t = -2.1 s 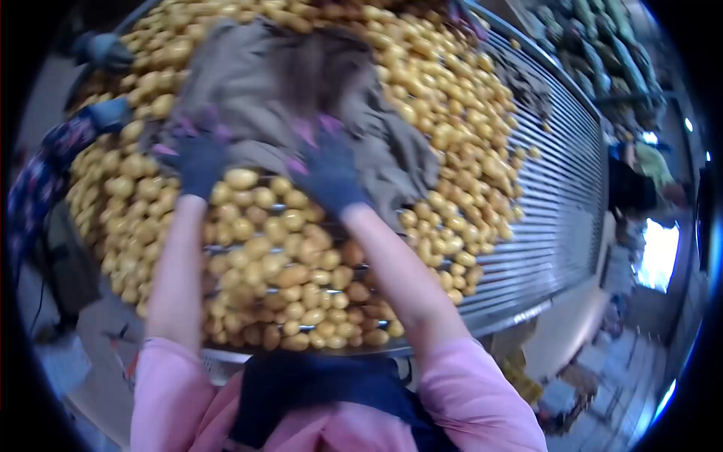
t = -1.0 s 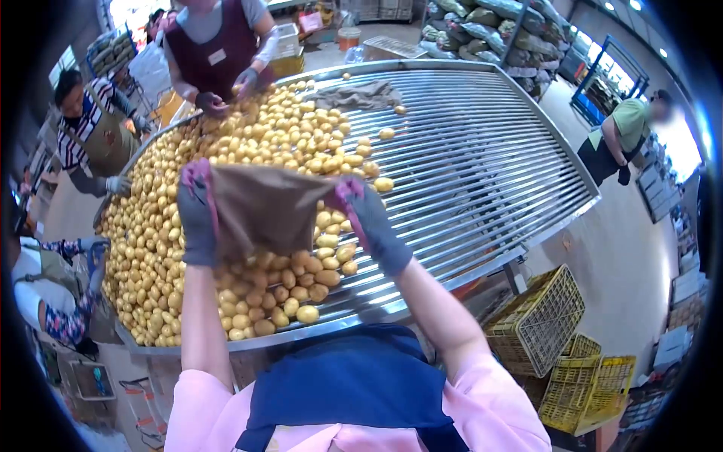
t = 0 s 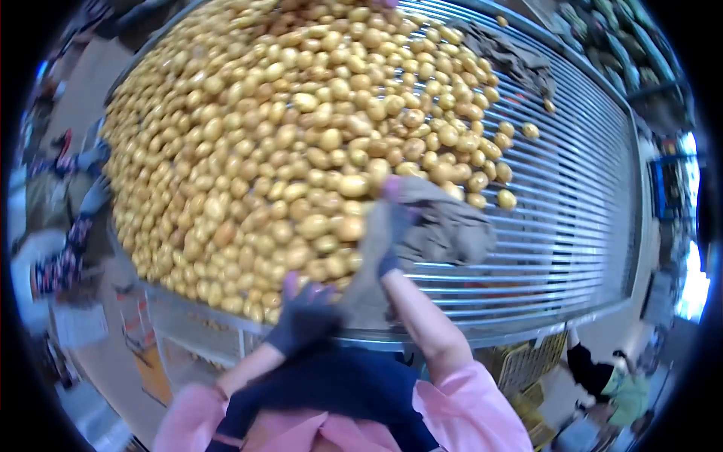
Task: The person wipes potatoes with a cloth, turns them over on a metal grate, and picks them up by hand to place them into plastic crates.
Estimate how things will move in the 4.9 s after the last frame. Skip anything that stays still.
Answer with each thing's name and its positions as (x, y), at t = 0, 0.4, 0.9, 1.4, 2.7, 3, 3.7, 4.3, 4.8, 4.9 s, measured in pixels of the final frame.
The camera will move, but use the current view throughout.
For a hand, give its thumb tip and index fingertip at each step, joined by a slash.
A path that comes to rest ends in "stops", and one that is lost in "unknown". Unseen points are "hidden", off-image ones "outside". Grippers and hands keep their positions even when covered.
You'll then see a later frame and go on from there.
grey-brown wiping cloth: (416, 235) (233, 171) (565, 247) (444, 200) (266, 227) (232, 179) (513, 173) (413, 161) (254, 224) (300, 212)
pile of yellow potatoes: (277, 153) (313, 82) (253, 137) (243, 101) (166, 165) (176, 124) (221, 86) (210, 90) (143, 173) (152, 201)
left hand: (332, 316)/(329, 304) (156, 210)/(148, 195) (521, 360)/(514, 337) (371, 239)/(366, 231) (196, 276)/(180, 253) (148, 210)/(136, 206) (433, 267)/(434, 239) (349, 178)/(347, 169) (221, 301)/(218, 290) (262, 328)/(250, 304)
right hand: (385, 215)/(398, 200) (217, 109)/(231, 88) (598, 219)/(607, 201) (472, 114)/(475, 98) (236, 214)/(247, 184) (198, 172)/(204, 143) (643, 169)/(667, 159) (444, 64)/(446, 50) (257, 158)/(257, 141) (333, 163)/(325, 139)

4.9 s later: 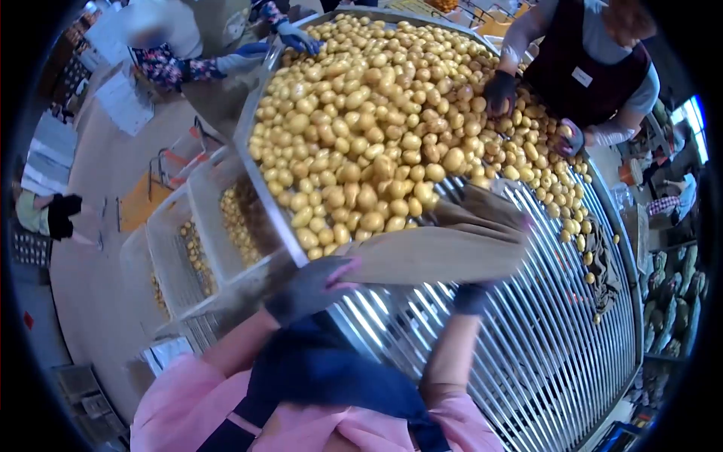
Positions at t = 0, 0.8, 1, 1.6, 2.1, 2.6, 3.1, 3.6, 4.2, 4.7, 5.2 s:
grey-brown wiping cloth: (446, 246) (485, 295) stops
pile of yellow potatoes: (378, 130) (338, 119) (339, 113) (356, 124) stops
left hand: (352, 288)/(359, 265) (314, 221)/(318, 199) (297, 140)/(299, 126) (336, 177)/(342, 164) (194, 182)/(193, 175) (320, 164)/(329, 154) (348, 163)/(350, 162) (344, 170)/(351, 169) (339, 168)/(350, 162) (352, 143)/(368, 151) (343, 136)/(360, 142)
right hand: (498, 242)/(501, 224) (381, 280)/(429, 287) (384, 275)/(432, 286) (362, 228)/(366, 216) (316, 219)/(315, 206) (326, 227)/(326, 218) (405, 144)/(408, 135) (385, 195)/(389, 181) (405, 164)/(405, 167) (389, 179)/(399, 181) (423, 177)/(427, 171)

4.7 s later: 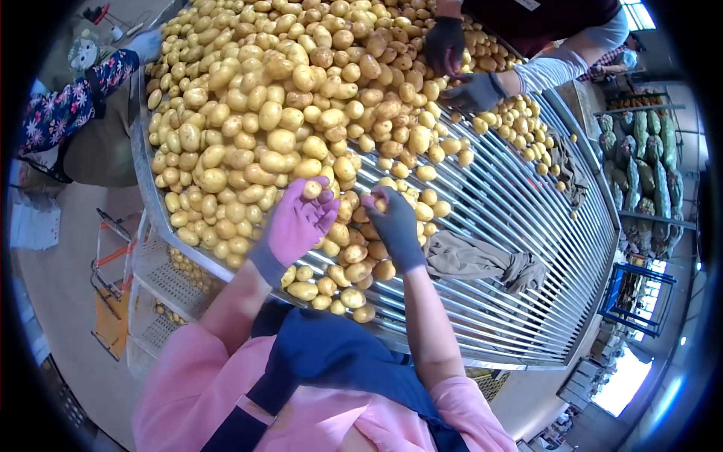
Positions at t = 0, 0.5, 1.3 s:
handful of small potatoes: (312, 190) (310, 209) (304, 200)
left hand: (302, 183)/(325, 182) (289, 183)/(318, 187) (296, 207)/(305, 182)
right hand: (364, 203)/(372, 196) (390, 171)/(390, 161) (343, 140)/(345, 131)

